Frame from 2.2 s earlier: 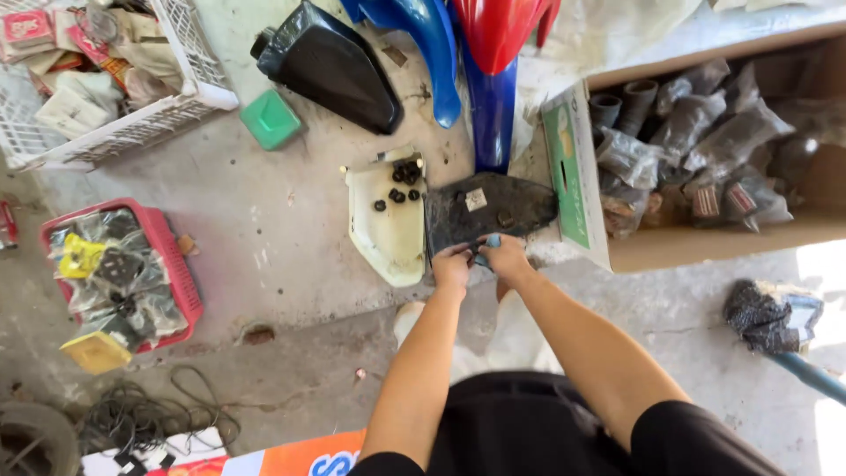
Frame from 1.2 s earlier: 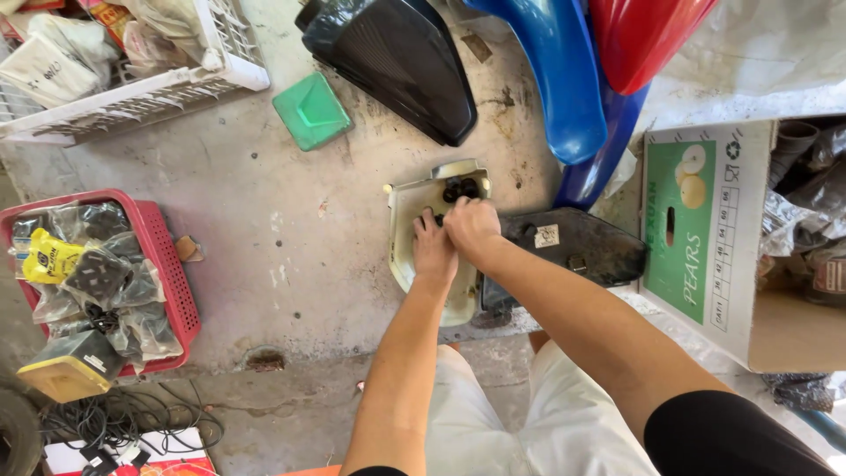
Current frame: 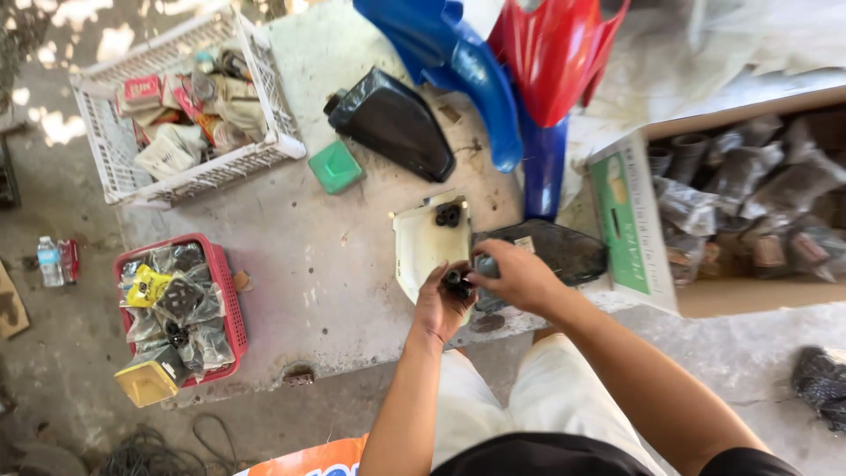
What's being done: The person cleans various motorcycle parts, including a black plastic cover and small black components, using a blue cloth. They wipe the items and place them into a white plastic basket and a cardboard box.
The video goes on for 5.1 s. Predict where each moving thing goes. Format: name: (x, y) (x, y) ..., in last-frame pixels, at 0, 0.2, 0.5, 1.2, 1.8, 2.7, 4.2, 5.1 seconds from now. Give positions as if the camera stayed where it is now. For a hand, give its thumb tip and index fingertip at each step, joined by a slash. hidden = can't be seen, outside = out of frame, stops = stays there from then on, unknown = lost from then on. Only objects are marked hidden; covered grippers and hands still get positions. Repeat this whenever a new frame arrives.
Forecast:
blue cloth: (486, 272) (587, 289) (598, 391) (698, 401) (728, 461) (701, 431) (692, 412) (634, 354)
handful of small black rubber parts: (456, 283) (513, 317) (555, 350) (631, 422) (620, 396) (599, 391) (604, 407) (531, 345)
left hand: (441, 262)/(462, 264) (500, 295)/(529, 305) (564, 333)/(569, 335) (700, 459)/(702, 426) (652, 387)/(662, 408) (628, 383)/(636, 369) (691, 448)/(688, 410) (590, 362)/(581, 326)
right hand: (474, 278)/(478, 254) (580, 317)/(586, 267) (619, 414)/(607, 376) (721, 400)/(724, 368) (714, 468)/(719, 431) (681, 442)/(681, 426) (675, 413)/(667, 379) (610, 349)/(606, 323)

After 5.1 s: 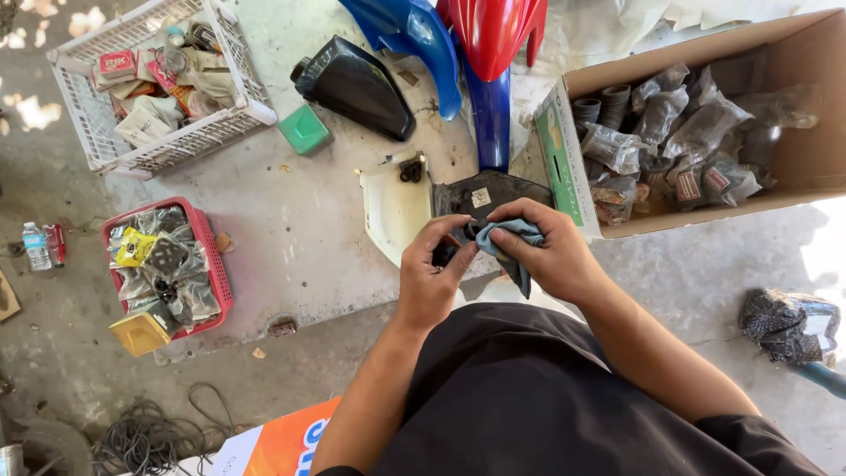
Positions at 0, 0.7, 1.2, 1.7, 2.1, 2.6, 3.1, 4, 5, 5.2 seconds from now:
blue cloth: (509, 238) (514, 204) (487, 213) (459, 216) (477, 223) (485, 227) (518, 224) (507, 231) (505, 202) (491, 206)
handful of small black rubber parts: (447, 249) (467, 242) (442, 252) (403, 240) (430, 243) (454, 252) (471, 231) (461, 241) (470, 224) (465, 219)
left hand: (477, 242)/(469, 219) (502, 232)/(489, 206) (471, 241)/(458, 213) (430, 228)/(434, 202) (436, 223)/(444, 207) (449, 218)/(459, 213) (499, 220)/(501, 219) (474, 217)/(472, 218) (476, 208)/(473, 200) (462, 198)/(465, 197)
right hand: (493, 236)/(491, 221) (497, 211)/(493, 197) (473, 226)/(466, 212) (443, 224)/(444, 204) (459, 218)/(462, 206) (467, 225)/(472, 202) (522, 196)/(505, 174) (490, 217)/(490, 210) (503, 208)/(497, 181) (483, 201)/(476, 182)

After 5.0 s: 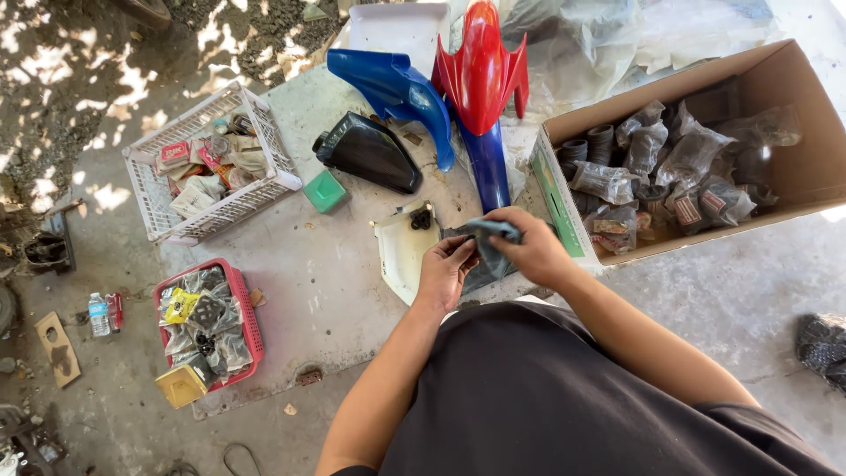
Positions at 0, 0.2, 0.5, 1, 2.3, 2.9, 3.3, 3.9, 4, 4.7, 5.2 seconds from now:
blue cloth: (492, 238) (476, 242) (492, 222) (491, 236) (491, 262) (505, 252) (507, 261) (523, 258) (511, 242) (462, 232) (464, 249)
handful of small black rubber parts: (468, 260) (460, 256) (468, 269) (462, 265) (462, 255) (459, 254) (485, 271) (466, 278) (465, 263) (441, 253) (447, 259)
left hand: (472, 246)/(469, 239) (457, 238)/(459, 237) (470, 245)/(471, 240) (458, 247)/(462, 238) (465, 240)/(468, 242) (483, 252)/(469, 237) (488, 260)/(487, 259) (469, 274)/(473, 255) (464, 267)/(465, 243) (456, 250)/(452, 234) (444, 247)/(443, 230)
right hand: (491, 244)/(483, 221) (469, 238)/(461, 223) (484, 216)/(486, 220) (482, 229)/(476, 226) (485, 261)/(472, 241) (479, 247)/(482, 238) (494, 256)/(494, 254) (523, 249)/(520, 243) (514, 243)/(508, 229) (452, 238)/(454, 231) (457, 253)/(438, 235)

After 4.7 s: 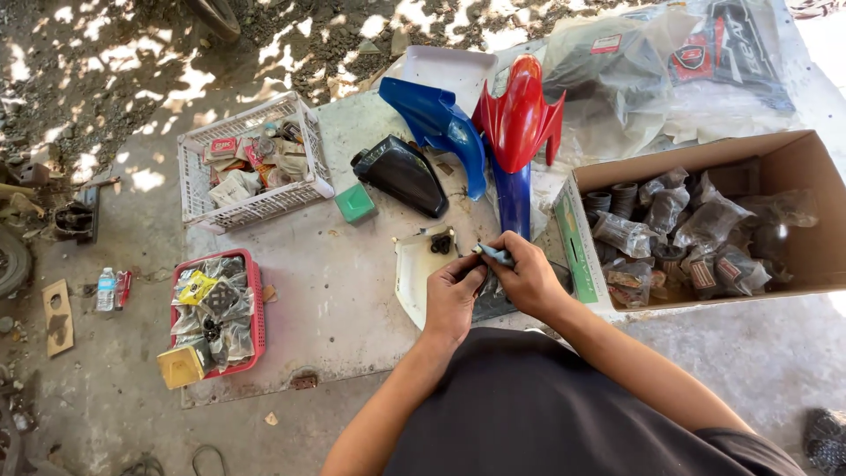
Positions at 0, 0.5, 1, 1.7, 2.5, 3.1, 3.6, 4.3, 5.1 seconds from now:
blue cloth: (494, 255) (498, 266) (514, 255) (524, 256) (515, 270) (508, 267) (494, 274) (490, 264) (505, 269)
left hand: (485, 272)/(483, 258) (475, 267)/(477, 251) (475, 272)/(480, 255) (490, 274)/(489, 251) (490, 275)/(490, 266) (489, 266)/(485, 259) (475, 260)/(475, 248) (475, 254)/(481, 244) (485, 260)/(488, 251)
right hand: (485, 260)/(488, 253) (491, 269)/(477, 249) (500, 248)/(491, 244) (515, 246)/(506, 244) (503, 258)/(497, 259) (499, 258)/(489, 248) (483, 256)/(480, 250) (486, 251)/(478, 252) (506, 250)/(494, 248)

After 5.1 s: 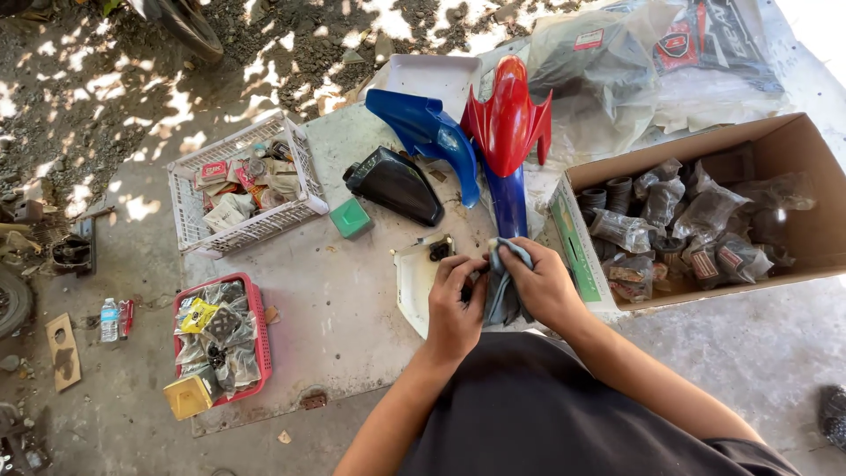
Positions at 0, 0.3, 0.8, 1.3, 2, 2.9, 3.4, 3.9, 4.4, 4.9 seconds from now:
blue cloth: (504, 276) (505, 277) (531, 256) (472, 272) (507, 258) (518, 304) (528, 335) (515, 290) (481, 277) (488, 264)
handful of small black rubber parts: (469, 286) (479, 283) (469, 275) (464, 295) (485, 271) (487, 303) (476, 301) (465, 300) (466, 296) (466, 279)
left hand: (482, 270)/(484, 261) (489, 275)/(489, 259) (483, 272)/(482, 266) (466, 270)/(464, 260) (478, 267)/(485, 254) (504, 297)/(499, 291) (489, 329)/(489, 329) (477, 302)/(466, 290) (465, 278)/(463, 270) (457, 270)/(465, 262)
right hand: (503, 256)/(491, 256) (495, 270)/(490, 268) (526, 237)/(519, 222) (481, 277)/(465, 247) (509, 256)/(495, 241) (503, 291)/(505, 295) (516, 319)/(520, 324) (522, 291)/(517, 269) (484, 276)/(475, 268) (487, 271)/(481, 256)

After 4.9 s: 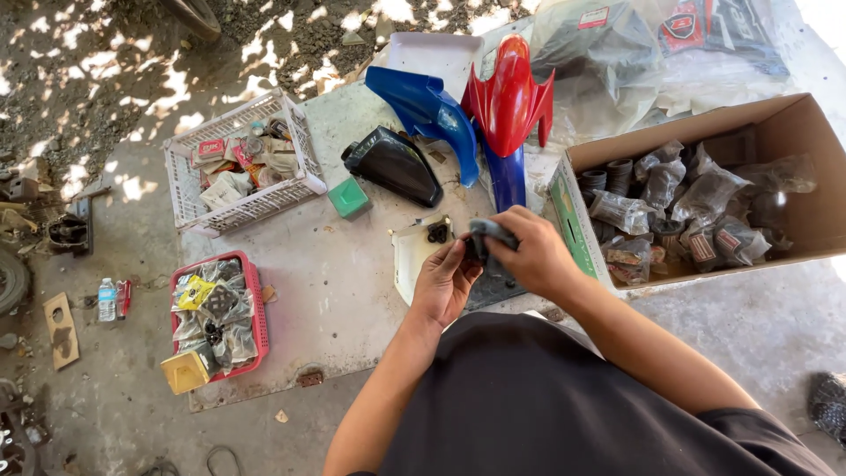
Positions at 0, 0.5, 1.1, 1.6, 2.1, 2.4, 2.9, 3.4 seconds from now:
blue cloth: (490, 237) (487, 237) (484, 261) (510, 247) (489, 252) (497, 236) (485, 247) (499, 249)
handful of small black rubber parts: (468, 253) (463, 250) (458, 254) (461, 236) (472, 266) (473, 252) (460, 259) (472, 252)
left hand: (459, 244)/(468, 236) (450, 238)/(460, 232) (459, 240)/(459, 230) (455, 232)/(460, 223) (469, 245)/(467, 243) (467, 253)/(463, 253) (458, 242)/(452, 248) (471, 251)/(467, 251)
right hand: (489, 243)/(484, 228) (486, 248)/(477, 228) (485, 266)/(464, 244) (520, 236)/(513, 222) (491, 257)/(473, 228) (505, 242)/(484, 221) (489, 255)/(471, 234) (520, 262)/(497, 262)

